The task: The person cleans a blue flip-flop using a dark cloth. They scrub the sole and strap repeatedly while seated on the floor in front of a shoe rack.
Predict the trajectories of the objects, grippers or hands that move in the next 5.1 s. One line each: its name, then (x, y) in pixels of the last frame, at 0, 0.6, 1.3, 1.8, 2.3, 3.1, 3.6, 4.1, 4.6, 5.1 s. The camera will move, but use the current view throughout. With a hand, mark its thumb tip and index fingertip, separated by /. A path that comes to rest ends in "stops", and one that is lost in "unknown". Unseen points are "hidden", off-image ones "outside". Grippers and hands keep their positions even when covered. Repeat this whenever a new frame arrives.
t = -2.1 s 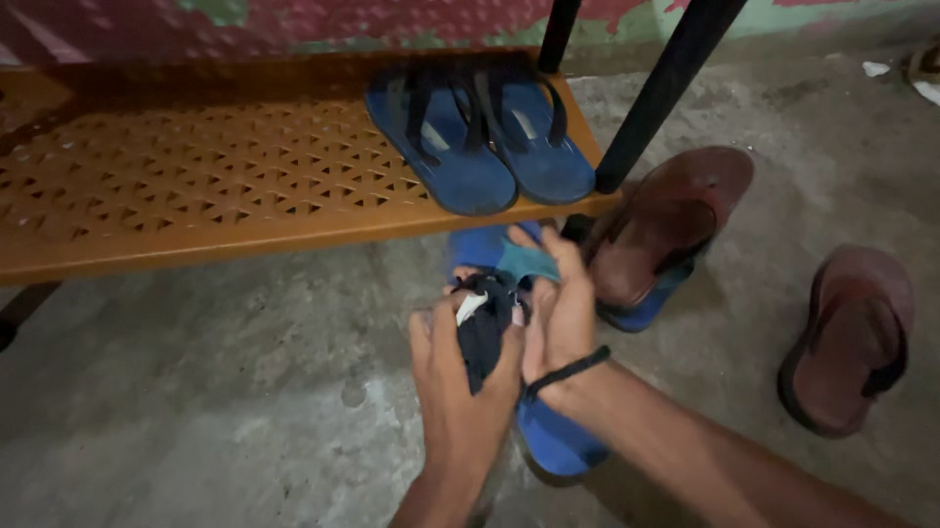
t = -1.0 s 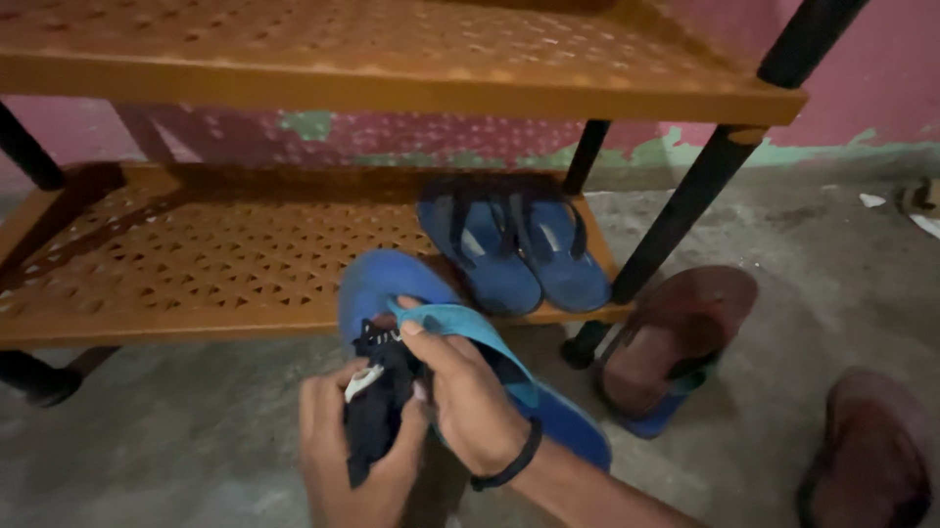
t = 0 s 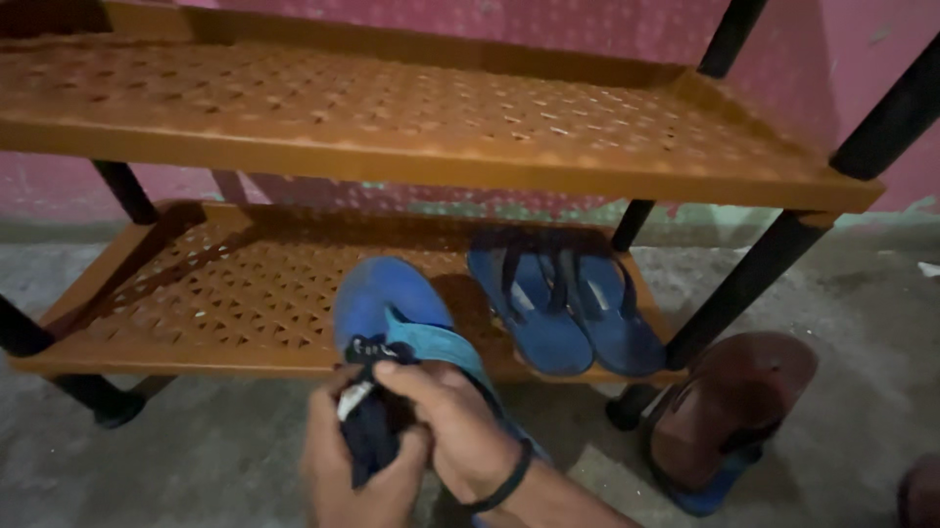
dark cloth with white tag: (370, 408) (299, 236) (352, 243) (409, 230) (549, 407) (687, 429) (659, 425) (560, 467) (470, 454) (473, 469)
blue flip-flop with teal strap: (429, 367) (351, 311) (370, 311) (393, 319) (379, 309) stops
blue flip-flop with teal strap: (717, 481) (717, 481) (717, 481) (717, 481) (717, 481) (757, 470) (883, 399) (826, 484) (588, 495) (576, 481)
left hand: (415, 420)/(363, 368) (324, 257)/(313, 250) (359, 259)/(356, 219) (428, 251)/(409, 200) (579, 423)/(548, 364) (706, 468)/(691, 407) (673, 453)/(655, 390) (584, 496)/(559, 434) (492, 469)/(473, 421) (494, 491)/(476, 434)
right hand: (389, 366)/(369, 355) (490, 307)/(487, 257) (491, 293)/(504, 251) (517, 319)/(529, 271) (715, 437)/(716, 415) (774, 436)/(791, 432) (897, 385)/(933, 390) (815, 437)/(784, 418) (599, 455)/(590, 434) (524, 497)/(555, 500)

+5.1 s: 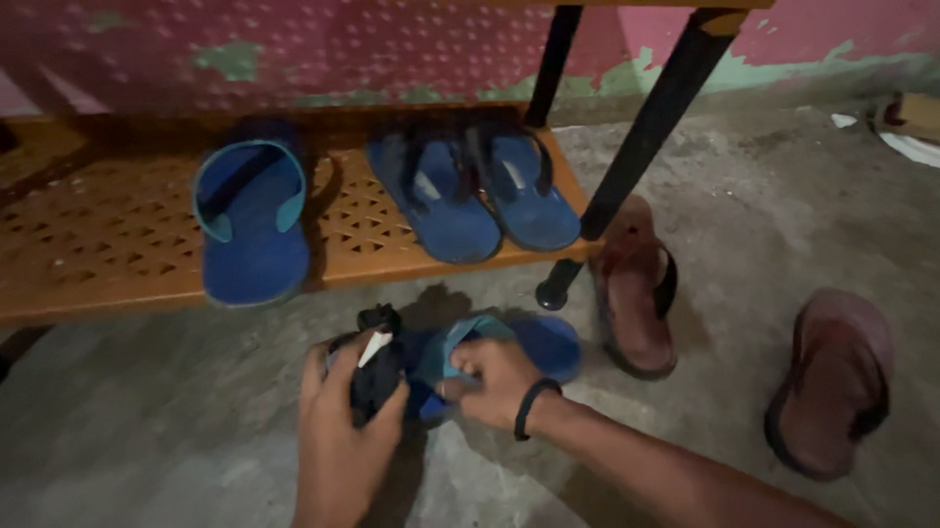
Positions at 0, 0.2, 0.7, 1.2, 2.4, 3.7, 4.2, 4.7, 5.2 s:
dark cloth with white tag: (373, 364) (371, 362) (378, 372) (382, 366) (376, 361) (339, 364) (333, 365) (358, 372) (397, 385)
blue flip-flop with teal strap: (485, 359) (482, 344) (498, 351) (517, 354) (500, 364) (566, 342) (489, 365) (483, 355) (468, 351)
left hand: (399, 382)/(374, 328) (393, 390)/(372, 325) (404, 401)/(383, 335) (405, 396)/(384, 333) (392, 401)/(381, 323) (359, 397)/(342, 329) (365, 388)/(335, 327) (374, 416)/(355, 369) (401, 417)/(387, 370)
right hand: (443, 385)/(475, 382) (445, 379)/(460, 377) (460, 359)/(490, 361) (503, 402)/(504, 388) (456, 389)/(456, 392) (568, 305)/(553, 325) (468, 348)/(462, 366) (433, 365)/(436, 387) (443, 337)/(431, 357)

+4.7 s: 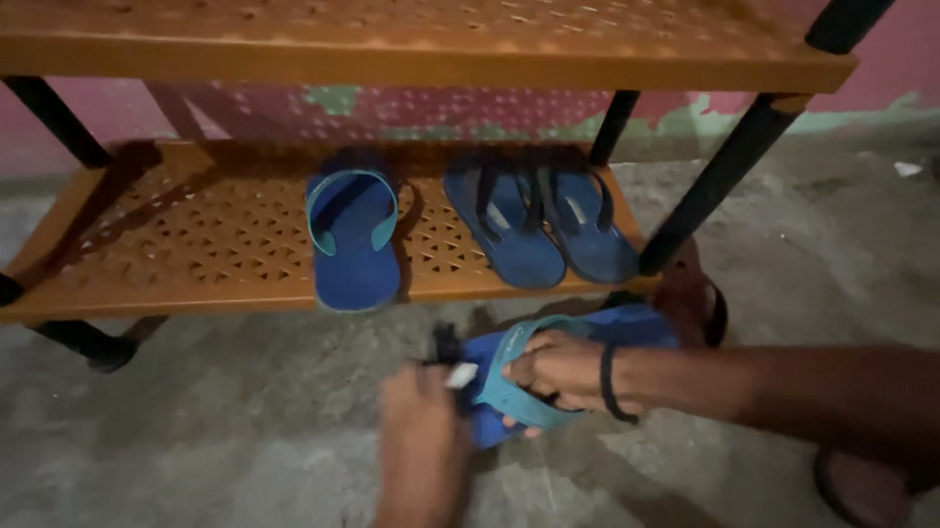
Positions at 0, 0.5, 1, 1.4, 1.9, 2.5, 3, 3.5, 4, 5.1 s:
dark cloth with white tag: (448, 374) (482, 388) (490, 357) (401, 326) (463, 352) (470, 359) (484, 364) (450, 359) (525, 424) (502, 381)
blue flip-flop with teal strap: (555, 367) (538, 363) (543, 339) (550, 337) (562, 351) (562, 356) (548, 364) (526, 373) (519, 364) (544, 376)
left hand: (461, 414)/(446, 371) (485, 417)/(474, 374) (522, 406)/(485, 348) (419, 357)/(397, 308) (475, 383)/(451, 336) (476, 398)/(459, 339) (489, 404)/(470, 353) (454, 385)/(432, 339) (550, 440)/(519, 405) (524, 410)/(492, 362)
right hand: (511, 373)/(513, 393) (517, 348)/(504, 367) (504, 323)/(495, 329) (515, 318)/(501, 334) (527, 332)/(520, 354) (536, 340)/(531, 349) (519, 382)/(534, 395) (519, 385)/(521, 390) (541, 386)/(531, 378) (541, 371)/(531, 368)

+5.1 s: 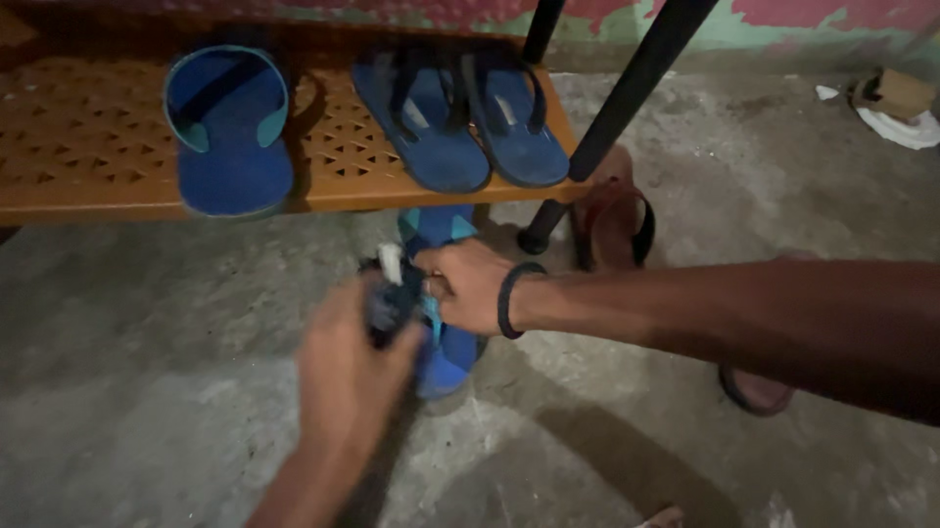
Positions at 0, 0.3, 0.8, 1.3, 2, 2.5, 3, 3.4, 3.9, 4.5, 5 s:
dark cloth with white tag: (389, 296) (368, 282) (478, 374) (414, 333) (399, 284) (450, 357) (356, 296) (391, 311) (295, 285) (376, 315) (420, 317)
blue flip-flop with teal strap: (444, 293) (441, 296) (457, 277) (445, 260) (452, 269) (461, 293) (427, 318) (414, 332) (408, 327) (410, 330) (391, 329)
left hand: (414, 326)/(378, 275) (380, 309)/(350, 259) (474, 420)/(487, 362) (427, 367)/(411, 332) (404, 337)/(389, 267) (448, 389)/(440, 337) (373, 308)/(332, 280) (388, 328)/(375, 286) (317, 300)/(267, 272) (350, 322)/(350, 302) (422, 332)/(414, 293)
right hand: (441, 287)/(431, 285) (442, 293)/(444, 295) (454, 294)/(461, 296) (420, 271)/(428, 273) (423, 259)/(437, 267) (442, 292)/(450, 292) (424, 310)/(433, 309) (466, 320)/(441, 315) (458, 327)/(463, 273) (450, 345)/(441, 304) (433, 345)/(434, 291)

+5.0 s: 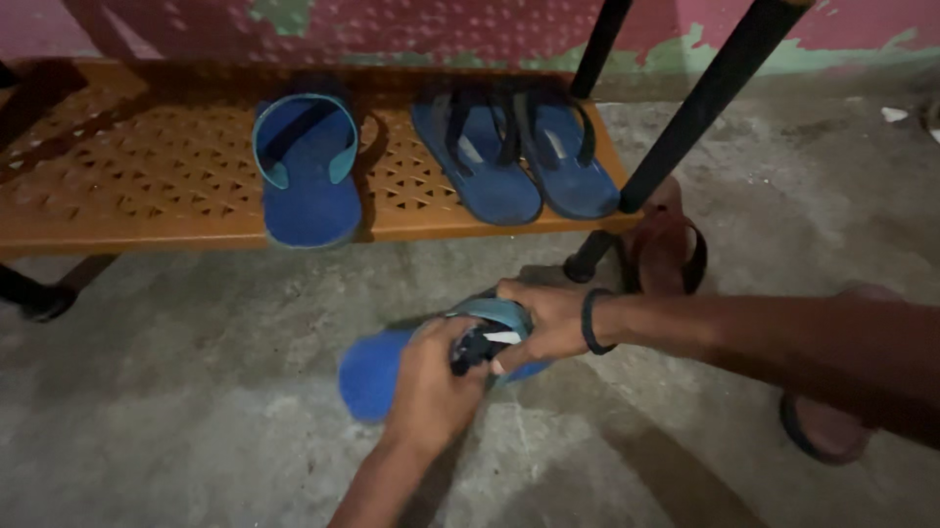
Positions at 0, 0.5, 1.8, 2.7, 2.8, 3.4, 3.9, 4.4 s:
dark cloth with white tag: (482, 346) (395, 320) (417, 320) (456, 338) (482, 342) (360, 326) (461, 336) (413, 314)
blue flip-flop with teal strap: (452, 356) (453, 331) (477, 335) (475, 334) (466, 338) (453, 341) (468, 309) (446, 298)
left hand: (484, 361)/(476, 322) (400, 350)/(356, 299) (450, 357)/(398, 306) (462, 358)/(451, 338) (495, 363)/(491, 325) (342, 338)/(331, 315) (456, 366)/(439, 310) (400, 333)/(372, 305)
right hand: (494, 373)/(492, 320) (497, 329)/(505, 300) (525, 359)/(467, 290) (530, 363)/(472, 291) (530, 362)/(469, 293) (530, 354)/(468, 289) (547, 317)/(454, 286) (473, 324)/(474, 280)

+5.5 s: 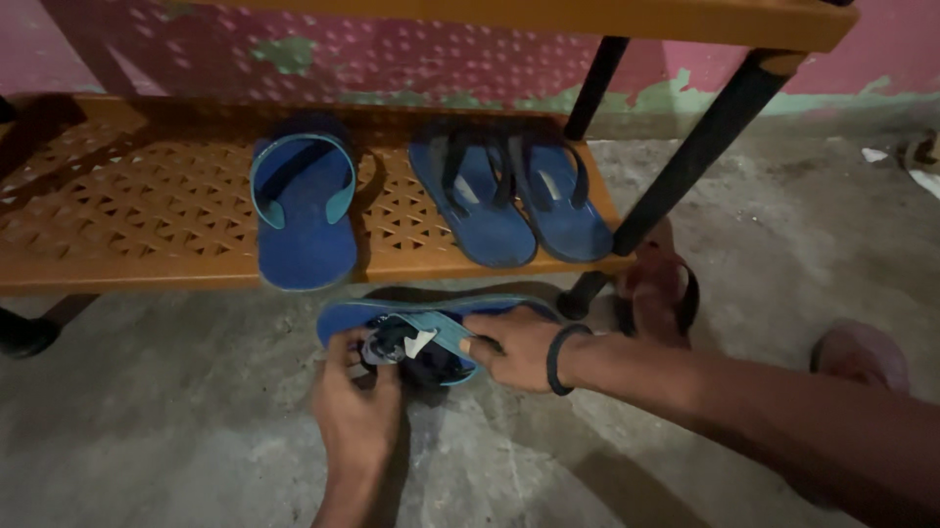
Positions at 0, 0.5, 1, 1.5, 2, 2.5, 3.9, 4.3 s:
dark cloth with white tag: (404, 349) (419, 355) (402, 356) (431, 339) (379, 352) (449, 354) (390, 355) (390, 361)
blue flip-flop with teal strap: (438, 330) (438, 328) (437, 334) (439, 337) (446, 347) (440, 353) (473, 373) (498, 403)
left hand: (385, 351)/(373, 337) (449, 376)/(379, 318) (418, 360)/(384, 321) (418, 367)/(396, 314) (361, 364)/(343, 318) (424, 388)/(422, 322) (384, 359)/(362, 314) (380, 375)/(365, 325)
right hand: (464, 347)/(466, 342) (466, 350)/(467, 345) (464, 366)/(475, 364) (473, 373)/(481, 369) (464, 367)/(476, 371) (481, 377)/(484, 376) (508, 313)/(521, 341) (487, 348)/(525, 359)

